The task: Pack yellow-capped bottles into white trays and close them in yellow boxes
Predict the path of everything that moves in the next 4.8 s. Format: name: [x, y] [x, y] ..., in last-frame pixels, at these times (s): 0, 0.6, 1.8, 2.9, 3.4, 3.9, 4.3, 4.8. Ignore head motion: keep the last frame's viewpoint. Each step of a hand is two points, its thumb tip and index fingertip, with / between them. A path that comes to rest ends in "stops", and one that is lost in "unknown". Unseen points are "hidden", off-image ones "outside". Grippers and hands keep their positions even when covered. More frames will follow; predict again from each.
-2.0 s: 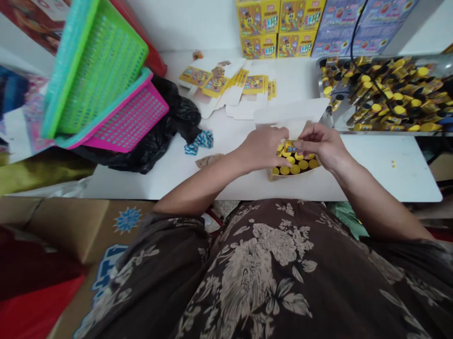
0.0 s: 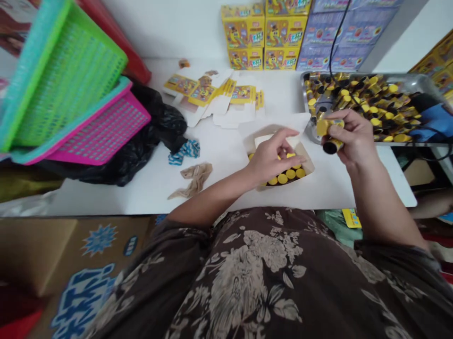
second bunch of yellow-capped bottles: [329, 135] [276, 166] [262, 165] [262, 165] [262, 165] hidden hidden hidden
third bunch of yellow-capped bottles: hidden hidden hidden [322, 124] [324, 125] [320, 137] [284, 148] [283, 164]
left hand: [305, 161]/[300, 141] [265, 177]/[269, 171] [257, 159]/[246, 161] [286, 180]/[287, 172] unknown
right hand: [324, 124]/[325, 119] [276, 169]/[281, 162] [315, 130]/[319, 133] [324, 126]/[326, 119] [319, 125]/[323, 116] [314, 143]/[321, 128] [286, 165]/[285, 150] [281, 172]/[278, 161]

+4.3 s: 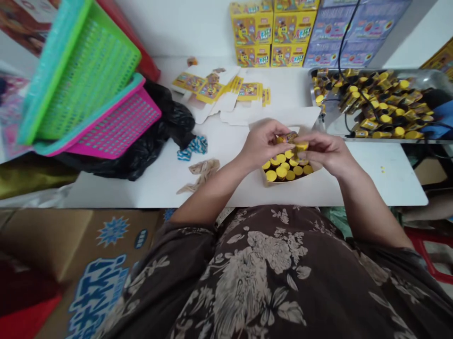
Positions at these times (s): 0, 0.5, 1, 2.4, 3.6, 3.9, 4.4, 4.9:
yellow cardboard box with white interior: [287, 165] [287, 165] [277, 161] [288, 161] [290, 166] stops
third bunch of yellow-capped bottles: [293, 143] [290, 160] hidden hidden hidden hidden hidden hidden
fourth bunch of yellow-capped bottles: hidden hidden hidden [334, 133] [293, 154] [302, 163] [311, 160] [292, 156]
left hand: [297, 147]/[289, 139] [281, 156]/[287, 153] [253, 136]/[244, 144] [265, 142]/[269, 152] [287, 159]/[290, 150] [295, 171]/[297, 164] [295, 177]/[292, 176] [291, 166]/[286, 169]
right hand: [296, 160]/[295, 145] [289, 168]/[285, 158] [288, 167]/[283, 148] [338, 134]/[339, 125] [294, 169]/[299, 160] [295, 172]/[306, 161] [301, 172]/[313, 161] [294, 155]/[290, 154]

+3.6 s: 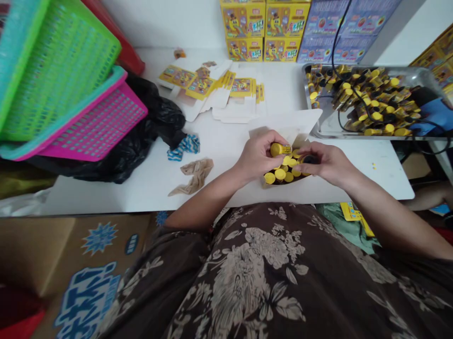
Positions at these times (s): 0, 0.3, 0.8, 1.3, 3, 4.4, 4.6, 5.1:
fourth bunch of yellow-capped bottles: [289, 153] [297, 161] [306, 157] [288, 154] hidden hidden hidden hidden
fifth bunch of yellow-capped bottles: hidden hidden hidden hidden [349, 93] [354, 124] [316, 148] [302, 148]
left hand: [283, 157]/[285, 149] [290, 169]/[293, 162] [290, 175]/[287, 174] [286, 165]/[282, 167] [254, 145]/[250, 150] [296, 158]/[298, 143] [320, 168]/[313, 141] [294, 160]/[295, 155]
right hand: [289, 168]/[294, 158] [290, 170]/[301, 159] [296, 170]/[308, 159] [289, 152]/[285, 152] [334, 91]/[338, 96] [338, 114]/[338, 115] [316, 137]/[315, 137] [300, 139]/[304, 140]

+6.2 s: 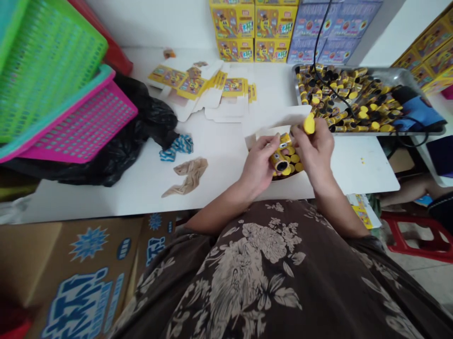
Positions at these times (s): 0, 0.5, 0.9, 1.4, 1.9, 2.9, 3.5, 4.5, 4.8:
fifth bunch of yellow-capped bottles: [286, 151] [268, 154] [284, 161] [274, 157] [288, 155] hidden hidden hidden hidden
left hand: [281, 129]/[277, 141] [272, 135]/[266, 138] [299, 146]/[287, 151] [280, 136]/[273, 140] [295, 139]/[286, 145] [293, 146]/[303, 141] [287, 145]/[296, 138] [287, 145]/[293, 150] [286, 150]/[289, 155]
right hand: [293, 130]/[293, 126] [291, 161]/[285, 150] [286, 160]/[296, 145] [300, 168]/[301, 163] [286, 162]/[290, 155] [335, 127]/[338, 130] [324, 122]/[330, 114] [319, 131]/[319, 131] [329, 130]/[338, 124]

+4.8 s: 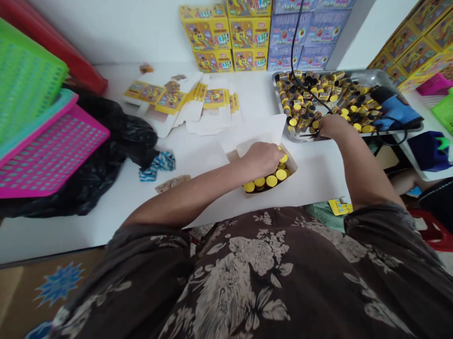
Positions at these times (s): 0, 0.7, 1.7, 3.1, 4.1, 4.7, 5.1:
yellow cardboard box with white interior: [265, 171] [261, 168] [267, 183] [270, 193] [266, 171] stops
yellow-capped bottle: [318, 128] [290, 168] hidden hidden hidden hidden hidden
left hand: [271, 160]/[275, 164] [256, 187]/[238, 166] [249, 210]/[238, 167] [253, 224]/[251, 195] [255, 188]/[262, 161] [261, 178]/[262, 166] [260, 201]/[246, 153]
right hand: [315, 134]/[322, 128] [292, 170]/[288, 171] [283, 156]/[278, 168] [290, 188]/[282, 178] [283, 183]/[273, 166] [279, 178]/[270, 163] [282, 177]/[274, 168]

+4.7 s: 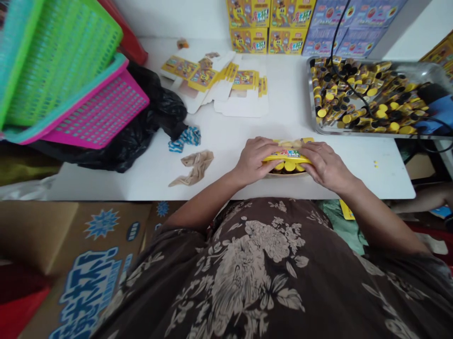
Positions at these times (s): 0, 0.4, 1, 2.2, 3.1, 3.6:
left hand: [281, 163]/[283, 152] [277, 186]/[271, 135] [274, 187]/[270, 136] [277, 184]/[268, 131] [278, 182]/[275, 147] [279, 180]/[276, 151]
right hand: [299, 166]/[293, 150] [303, 165]/[296, 155] [278, 171]/[271, 165] [280, 169]/[268, 163] [291, 170]/[285, 162] [299, 174]/[293, 160]

